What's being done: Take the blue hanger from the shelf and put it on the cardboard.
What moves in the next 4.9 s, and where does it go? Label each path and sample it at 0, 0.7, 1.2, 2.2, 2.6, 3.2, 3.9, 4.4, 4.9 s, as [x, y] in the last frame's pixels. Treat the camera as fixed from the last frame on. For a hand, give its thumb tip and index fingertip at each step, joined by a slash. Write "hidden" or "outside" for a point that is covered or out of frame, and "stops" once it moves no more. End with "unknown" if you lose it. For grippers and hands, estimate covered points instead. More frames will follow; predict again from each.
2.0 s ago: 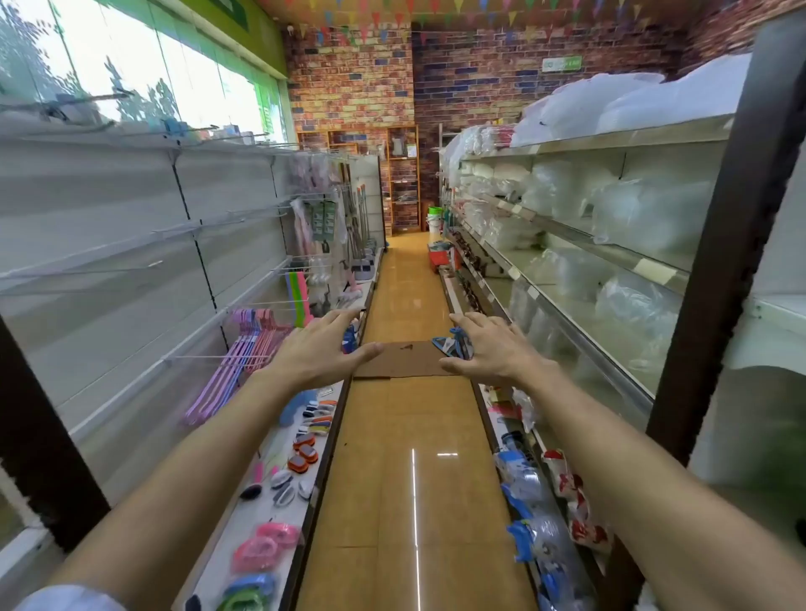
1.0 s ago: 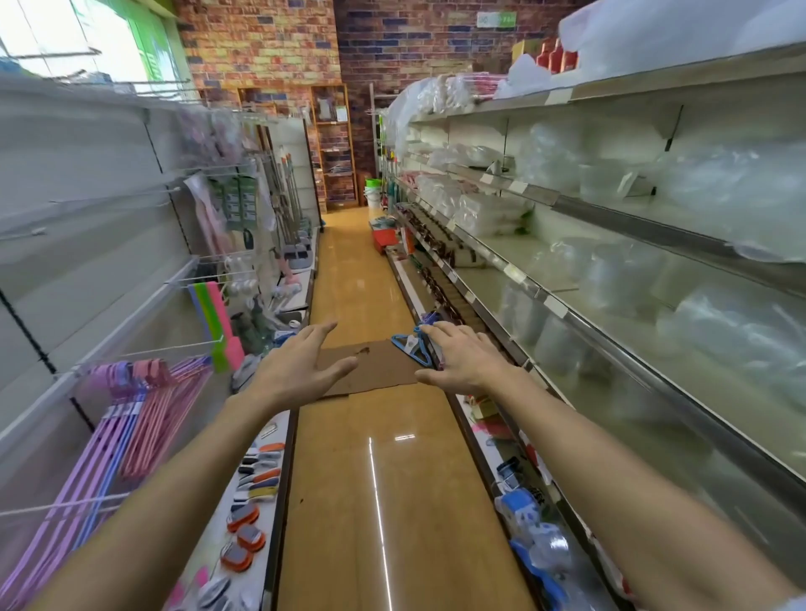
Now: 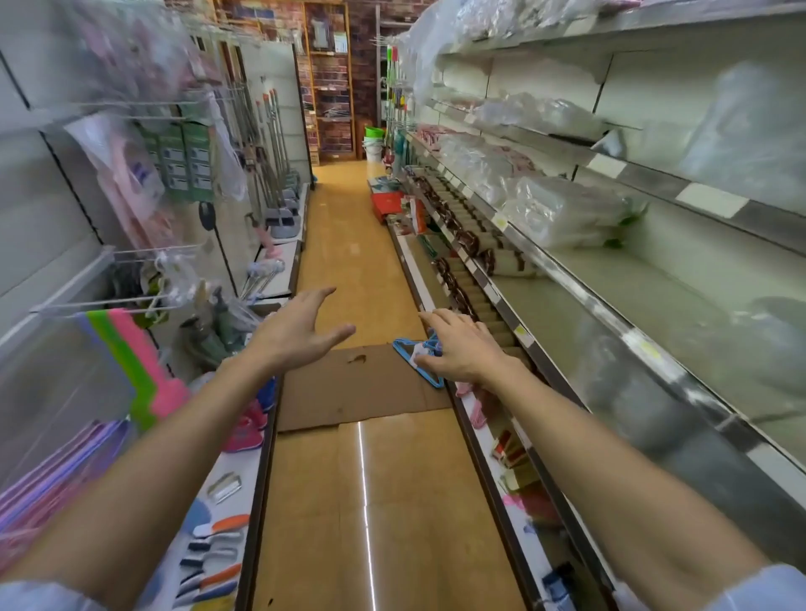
left hand: [357, 324]/[333, 281] [360, 230]/[349, 211] [358, 212]/[347, 201] [369, 261]/[366, 256] [364, 315]/[362, 305] [379, 333]/[378, 324] [434, 334]/[436, 330] [440, 340]/[442, 333] [433, 335]/[434, 331]
right hand: [412, 355]/[420, 310] [400, 252]/[408, 232] [395, 228]/[401, 214] [396, 273]/[405, 264] [399, 317]/[407, 308] [407, 329]/[412, 322] [462, 336]/[462, 343] [464, 334]/[464, 336] [465, 333]/[464, 333]

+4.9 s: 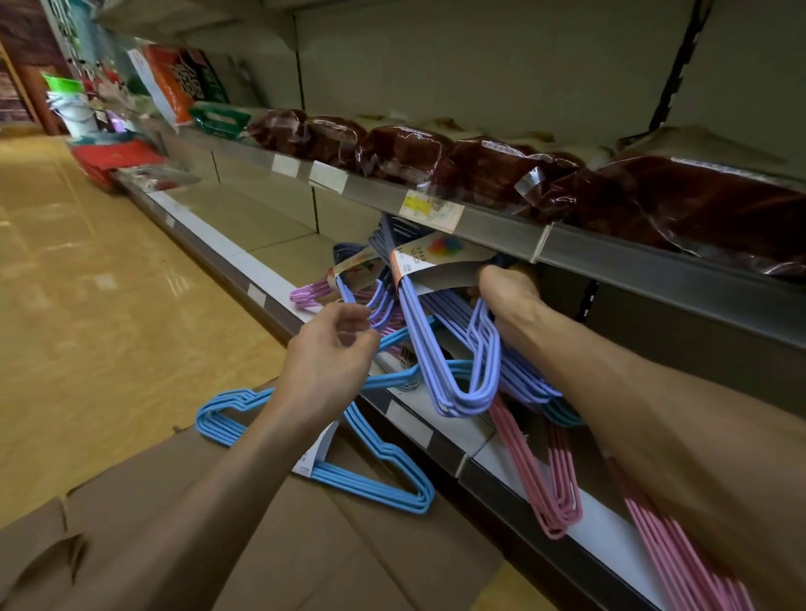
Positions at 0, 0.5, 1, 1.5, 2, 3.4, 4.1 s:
purple hanger bundle with label: [438, 296] [380, 311] [228, 377] outside outside hidden hidden
left hand: [375, 325]/[371, 305] [356, 321]/[337, 316] [146, 379]/[134, 379] outside outside unknown
right hand: [483, 277]/[474, 278] [425, 301]/[426, 297] [279, 354]/[265, 354] outside outside unknown

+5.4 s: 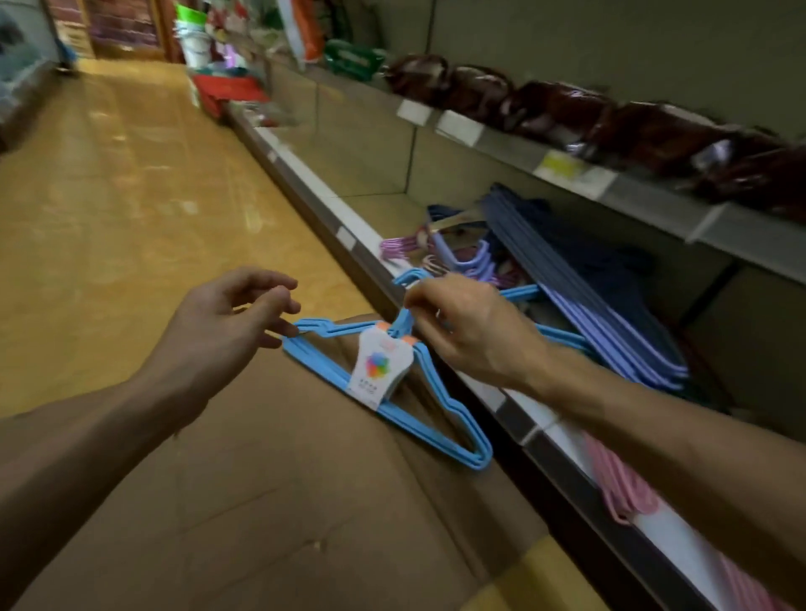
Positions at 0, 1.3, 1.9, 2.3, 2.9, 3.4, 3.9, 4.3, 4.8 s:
purple hanger bundle without label: [579, 296] [579, 296] [572, 280] [580, 272] [458, 271] [313, 277] [180, 305] [115, 335] [46, 442]
left hand: [280, 289]/[298, 285] [472, 317]/[488, 313] [439, 299]/[455, 290] [458, 294]/[472, 283] [408, 274]/[407, 294] [280, 251]/[276, 274] [161, 291]/[117, 308] [62, 314]/[59, 303] unknown
right hand: [417, 308]/[416, 307] [641, 315]/[635, 320] [613, 327]/[623, 339] [605, 305]/[621, 328] [501, 326]/[509, 340] [388, 332]/[402, 320] [245, 358]/[285, 343] [234, 241]/[210, 274] [162, 193]/[142, 197]

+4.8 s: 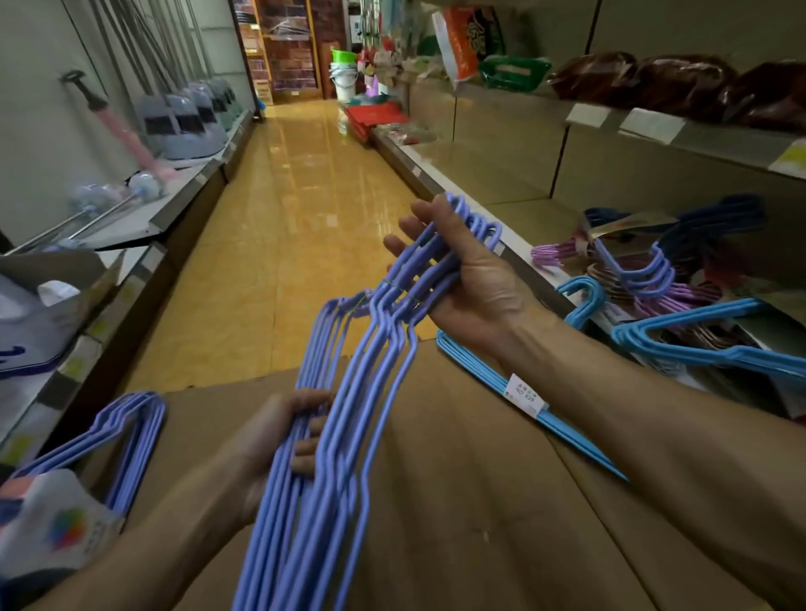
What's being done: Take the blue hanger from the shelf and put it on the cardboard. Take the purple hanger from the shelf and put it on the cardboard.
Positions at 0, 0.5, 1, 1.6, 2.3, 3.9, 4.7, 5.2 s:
purple hanger bundle without label: [353, 397] [338, 427] [332, 429] [169, 512] [41, 561] [239, 408] stops
right hand: [437, 210]/[409, 214] [360, 258]/[353, 274] [317, 296]/[319, 306] [114, 394]/[129, 397] outside [537, 275]/[531, 285] [659, 241]/[666, 261] unknown

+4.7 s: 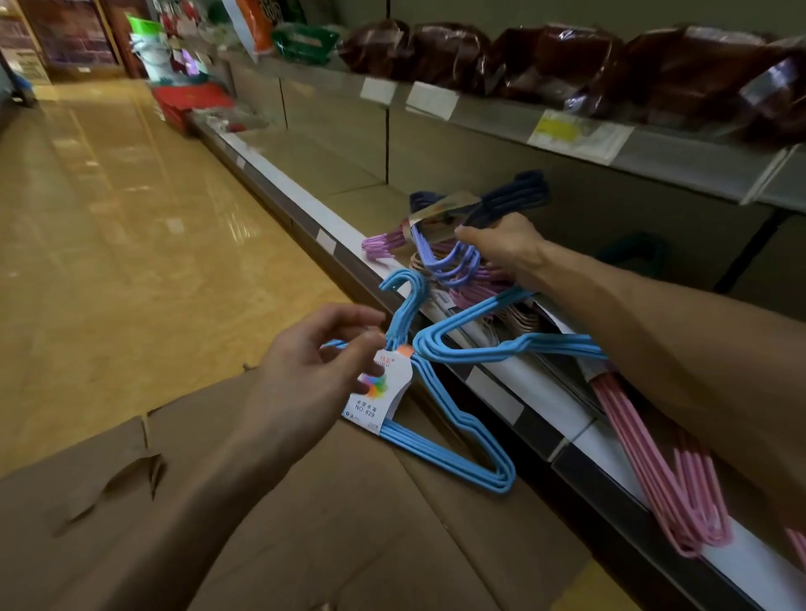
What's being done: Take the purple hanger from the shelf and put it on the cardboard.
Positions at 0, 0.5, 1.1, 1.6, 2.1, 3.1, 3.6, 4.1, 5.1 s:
purple hanger bundle with label: [453, 229] [455, 225] [457, 219] [327, 223] outside outside [26, 472] [44, 500] outside
left hand: [375, 332]/[386, 316] [385, 320]/[394, 306] [339, 320]/[353, 309] [225, 314]/[236, 311] [55, 314]/[79, 323] outside unknown

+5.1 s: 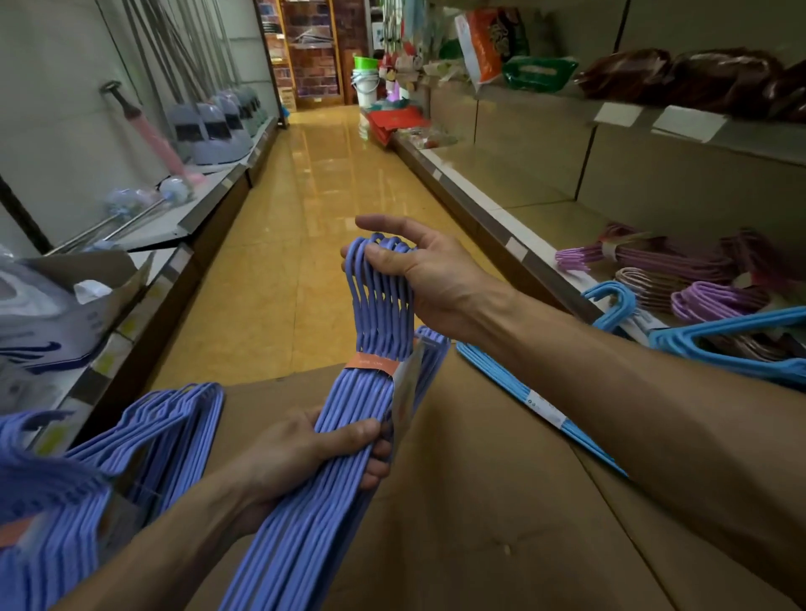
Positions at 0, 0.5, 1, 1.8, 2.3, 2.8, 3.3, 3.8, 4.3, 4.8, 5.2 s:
purple hanger bundle with label: [365, 403] [213, 474] [109, 547] [113, 539] [133, 506] [133, 506] hidden hidden hidden hidden hidden
blue hanger bundle with label: [749, 346] [749, 346] [749, 346] [749, 346] [749, 346] [749, 346] [749, 346] [749, 346] outside outside outside
left hand: [384, 432]/[392, 438] [220, 487]/[220, 483] [79, 571]/[90, 568] outside/[132, 570] [252, 498]/[262, 496] [466, 412]/[479, 418] [651, 364]/[642, 361] [738, 314]/[685, 309] [739, 312]/[728, 299] [718, 334]/[704, 299] [617, 397]/[608, 362]
right hand: [368, 256]/[358, 228] [184, 328]/[188, 311] [37, 425]/[45, 409] [56, 417]/[101, 385] [308, 342]/[314, 342] [591, 297]/[581, 304] outside outside outside [804, 354]/[774, 355] [696, 363]/[680, 353]

